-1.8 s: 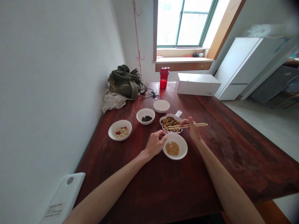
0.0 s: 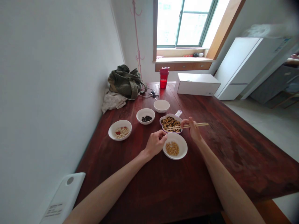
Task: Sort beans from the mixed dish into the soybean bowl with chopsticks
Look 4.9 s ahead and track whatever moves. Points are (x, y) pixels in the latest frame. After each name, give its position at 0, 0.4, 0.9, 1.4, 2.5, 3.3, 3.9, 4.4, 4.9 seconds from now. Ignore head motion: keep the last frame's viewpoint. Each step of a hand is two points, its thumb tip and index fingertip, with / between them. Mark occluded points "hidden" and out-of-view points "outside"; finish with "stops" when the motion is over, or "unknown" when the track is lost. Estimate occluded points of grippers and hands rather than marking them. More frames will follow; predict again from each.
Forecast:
right hand: (191, 117)/(182, 128) (186, 119)/(181, 129) (191, 117)/(183, 128) (199, 114)/(190, 129) (192, 117)/(182, 128) (198, 116)/(185, 124) (193, 117)/(182, 126) stops

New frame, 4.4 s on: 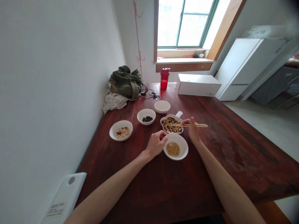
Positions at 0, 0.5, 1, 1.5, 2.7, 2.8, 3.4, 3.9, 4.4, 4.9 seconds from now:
right hand: (193, 117)/(182, 126) (193, 117)/(182, 126) (192, 117)/(182, 126) (189, 118)/(181, 125) (186, 119)/(180, 126) (185, 119)/(180, 126) (190, 118)/(182, 124) (191, 118)/(183, 125) (187, 119)/(181, 126) (184, 120)/(179, 126)

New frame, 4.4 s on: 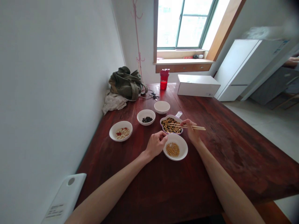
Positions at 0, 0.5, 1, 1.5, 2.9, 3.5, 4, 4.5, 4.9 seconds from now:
pair of wooden chopsticks: (187, 126) (186, 127) (187, 127) (186, 126) (188, 126) (191, 128) (191, 129) (193, 124) (189, 125)
right hand: (187, 120)/(181, 126) (184, 121)/(179, 127) (188, 120)/(181, 126) (186, 120)/(180, 127) (189, 119)/(183, 126) (196, 117)/(193, 129) (196, 117)/(192, 130) (200, 116)/(189, 123) (192, 118)/(184, 126)

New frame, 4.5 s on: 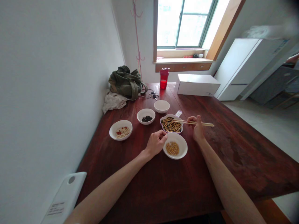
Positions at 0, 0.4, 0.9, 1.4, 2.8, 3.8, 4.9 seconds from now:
pair of wooden chopsticks: (193, 123) (189, 125) (190, 123) (192, 123) (190, 126) (186, 126) (190, 126)
right hand: (200, 116)/(188, 123) (192, 118)/(184, 125) (193, 116)/(185, 123) (198, 116)/(187, 123) (199, 114)/(190, 127) (187, 119)/(181, 126) (196, 114)/(190, 126)

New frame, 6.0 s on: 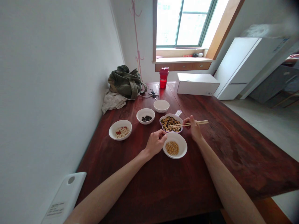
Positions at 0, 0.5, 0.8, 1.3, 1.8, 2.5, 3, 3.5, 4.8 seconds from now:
right hand: (191, 116)/(184, 125) (196, 114)/(187, 123) (192, 116)/(184, 125) (190, 116)/(183, 125) (187, 117)/(183, 127) (198, 113)/(192, 123) (197, 113)/(188, 124) (188, 117)/(180, 126) (192, 115)/(184, 124)

